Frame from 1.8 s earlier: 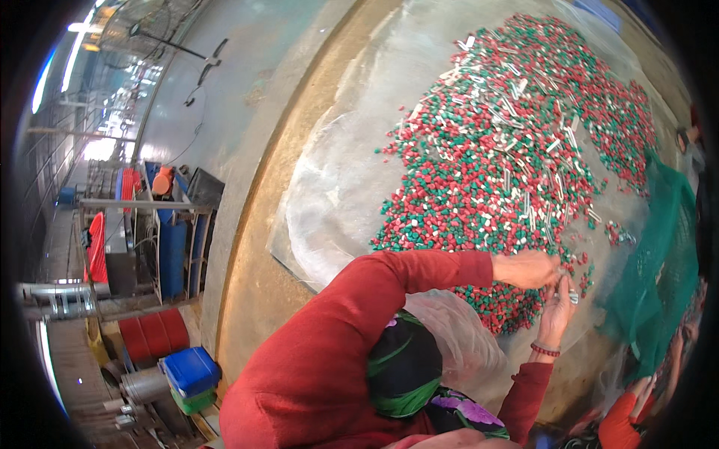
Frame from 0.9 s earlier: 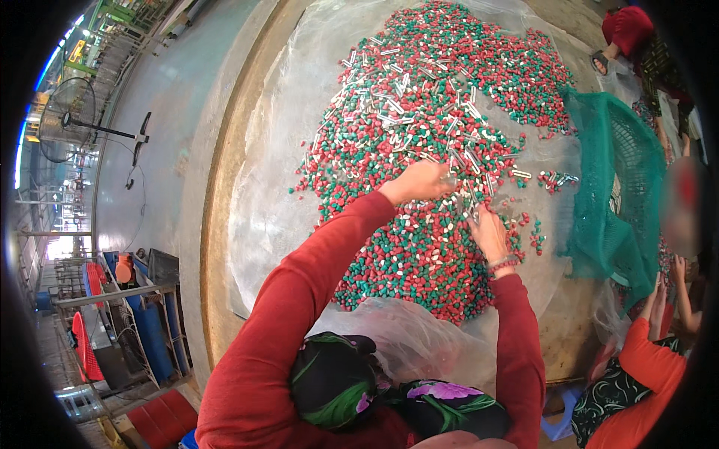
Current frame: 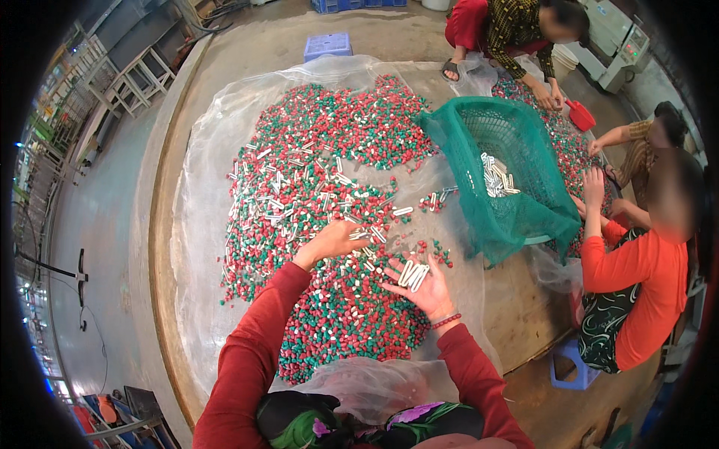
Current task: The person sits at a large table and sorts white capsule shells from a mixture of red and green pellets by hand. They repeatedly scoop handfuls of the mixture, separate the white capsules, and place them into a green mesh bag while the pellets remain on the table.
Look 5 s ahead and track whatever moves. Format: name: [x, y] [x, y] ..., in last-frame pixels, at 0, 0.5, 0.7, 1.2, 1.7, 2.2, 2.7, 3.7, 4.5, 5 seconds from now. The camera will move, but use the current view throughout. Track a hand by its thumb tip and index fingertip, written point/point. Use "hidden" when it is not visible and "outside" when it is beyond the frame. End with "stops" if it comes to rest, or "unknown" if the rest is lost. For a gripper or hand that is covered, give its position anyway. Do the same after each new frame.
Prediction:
bunch of silvery-white U-shaped pieces: [412, 275] [425, 260] [425, 264] [563, 173] hidden hidden hidden hidden hidden hidden
bunch of silvery-white U-shaped pieces: hidden hidden hidden [428, 254] [428, 254] [422, 276] [399, 237] [377, 295] [392, 295] [411, 287]
left hand: [368, 247]/[362, 237] [395, 235]/[397, 224] [373, 231]/[375, 223] [408, 315]/[412, 309] [385, 261]/[383, 252] [357, 240]/[366, 243] [373, 264]/[365, 259] [318, 257]/[313, 260] [360, 278]/[351, 273] [318, 297]/[314, 291]
right hand: [428, 254]/[405, 253] [439, 242]/[423, 238] [440, 243]/[427, 242] [567, 164]/[556, 160] [466, 225]/[459, 209] [422, 265]/[418, 257] [397, 225]/[400, 218] [385, 288]/[382, 289] [389, 298]/[396, 292] [409, 279]/[403, 281]

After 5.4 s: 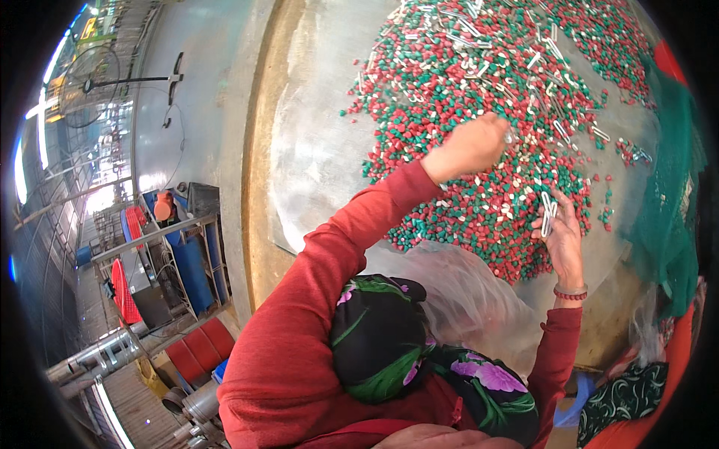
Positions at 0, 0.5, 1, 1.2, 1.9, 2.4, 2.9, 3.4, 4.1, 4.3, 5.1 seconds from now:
bunch of silvery-white U-shaped pieces: [548, 213] [565, 217] [556, 228] [551, 224] [551, 229] [550, 232] [547, 226] [559, 243] [558, 239] [558, 239] [556, 229]
bunch of silvery-white U-shaped pieces: hidden hidden hidden hidden hidden hidden hidden hidden [467, 89] [465, 87] [515, 182]
left hand: [504, 137]/[495, 129] [493, 140]/[491, 129] [440, 174]/[436, 163] [442, 153]/[435, 145] [552, 229]/[559, 199] [381, 64]/[369, 64] [465, 96]/[469, 98] [513, 173]/[534, 160] [468, 116]/[464, 108] [464, 103]/[462, 90] [512, 177]/[520, 196]
right hand: [553, 214]/[554, 190] [567, 218]/[564, 199] [572, 208]/[556, 201] [563, 206]/[549, 199] [574, 200]/[558, 184] [574, 210]/[555, 209] [567, 205]/[551, 207] [555, 227]/[551, 216] [558, 224]/[556, 218] [558, 223]/[556, 217] [546, 219]/[536, 209]

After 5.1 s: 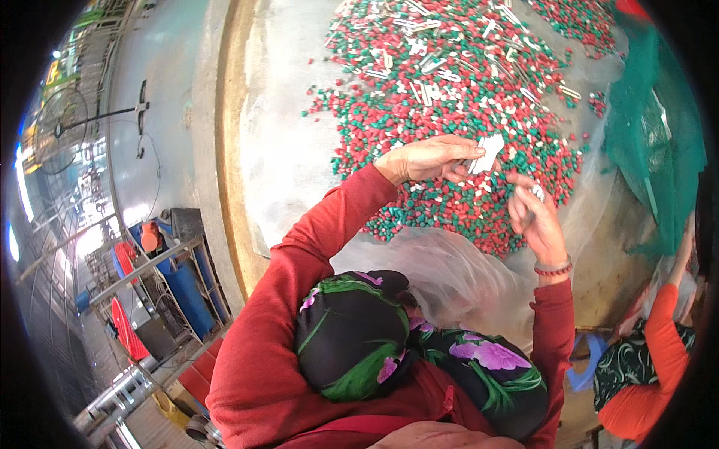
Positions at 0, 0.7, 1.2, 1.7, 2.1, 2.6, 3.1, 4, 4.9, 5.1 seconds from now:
bunch of silvery-white U-shaped pieces: [536, 194] [540, 189] [551, 190] [528, 190] [531, 194] [554, 191] [679, 176] hidden hidden hidden
bunch of silvery-white U-shaped pieces: [485, 154] [499, 174] [488, 165] [504, 185] [511, 178] hidden hidden hidden hidden hidden
bunch of silvery-white U-shaped pieces: hidden hidden hidden hidden hidden hidden hidden [420, 102] [401, 124] [402, 110]
bunch of silvery-white U-shaped pieces: hidden hidden hidden hidden hidden hidden hidden [468, 108] [513, 143] [533, 92]
left hand: [481, 148]/[493, 166] [510, 179]/[507, 184] [504, 169]/[503, 169] [510, 196]/[497, 185] [503, 192]/[493, 179] [505, 144]/[505, 123] [445, 96]/[444, 71] [423, 109]/[420, 104] [416, 114]/[421, 122] [428, 157]/[416, 143]
right hand: [524, 186]/[512, 177] [526, 185]/[528, 179] [536, 186]/[540, 179] [524, 182]/[522, 176] [542, 177]/[529, 174] [583, 174]/[571, 170] [692, 182]/[688, 166] [478, 113]/[475, 99] [498, 139]/[491, 140] [514, 101]/[513, 101]

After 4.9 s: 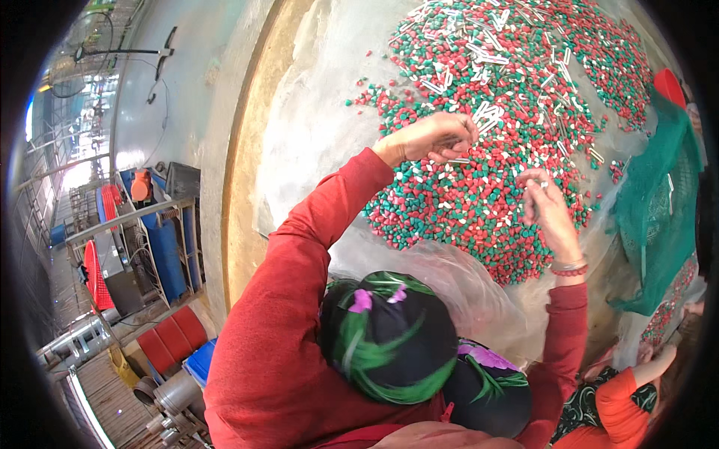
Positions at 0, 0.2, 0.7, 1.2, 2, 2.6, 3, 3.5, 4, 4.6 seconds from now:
bunch of silvery-white U-shaped pieces: [452, 141] [456, 129] [465, 100] [476, 119] [480, 111] [486, 118] [492, 172] [496, 136] [514, 109] [502, 107]
bunch of silvery-white U-shaped pieces: [543, 185] [575, 149] [564, 147] [575, 145] [595, 141] [532, 120] [576, 174] [556, 120] [541, 175] [584, 150]
left hand: [469, 136]/[469, 145] [458, 176]/[449, 160] [471, 78]/[479, 99] [474, 133]/[464, 122] [487, 87]/[496, 108] [494, 131]/[479, 125] [492, 181]/[484, 170] [509, 126]/[498, 142] [509, 107]/[501, 104] [524, 123]/[512, 124]
right hand: [531, 178]/[524, 177] [558, 151]/[556, 151] [553, 150]/[554, 152] [544, 154]/[543, 150] [595, 124]/[584, 114] [532, 130]/[534, 126] [560, 166]/[558, 165] [545, 118]/[548, 120] [535, 174]/[540, 171] [580, 152]/[588, 152]

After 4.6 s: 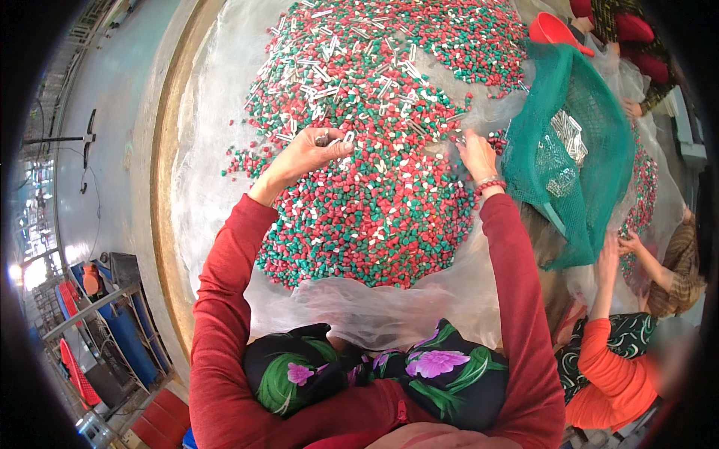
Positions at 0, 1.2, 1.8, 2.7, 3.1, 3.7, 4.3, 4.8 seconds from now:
bunch of silvery-white U-shaped pieces: [331, 139] [318, 159] [319, 171] [487, 157] hidden hidden hidden hidden
bunch of silvery-white U-shaped pieces: [462, 138] [513, 132] [462, 141] [486, 164] [538, 159] hidden hidden hidden
left hand: [353, 146]/[351, 149] [336, 167]/[341, 169] [338, 181]/[340, 180] [476, 185]/[496, 161] [435, 156]/[447, 134] [438, 173]/[442, 163] [458, 159]/[470, 143] [451, 184]/[460, 164]
right hand: [458, 142]/[468, 138] [509, 133]/[516, 134] [454, 147]/[454, 143] [496, 160]/[476, 145] [557, 152]/[549, 138] [546, 148]/[534, 126] [530, 131]/[530, 127] [514, 110]/[525, 92]

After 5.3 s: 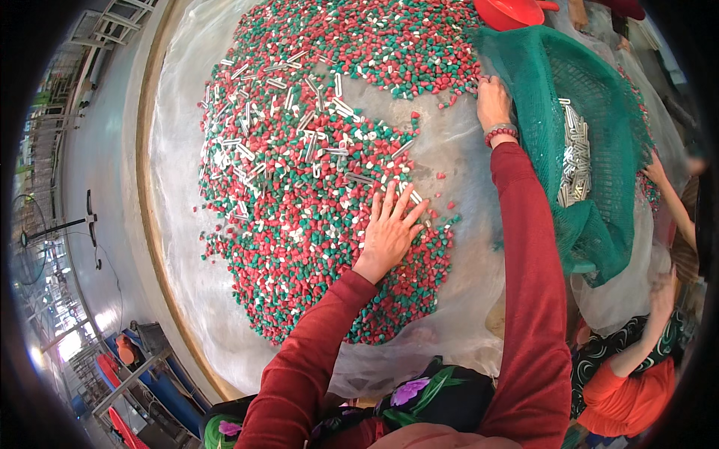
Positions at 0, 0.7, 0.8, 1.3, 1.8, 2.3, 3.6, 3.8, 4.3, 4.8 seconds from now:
bunch of silvery-white U-shaped pieces: [484, 80] [385, 226] [415, 243] [455, 245] [386, 193] [382, 199] [550, 162] [582, 156] hidden hidden
right hand: [484, 87]/[482, 84] [382, 227]/[382, 231] [416, 237]/[408, 237] [464, 219]/[448, 217] [394, 204]/[395, 198] [389, 195]/[393, 188] [460, 194]/[431, 179] [606, 181]/[583, 132] [540, 177]/[524, 140] [504, 192]/[488, 164]

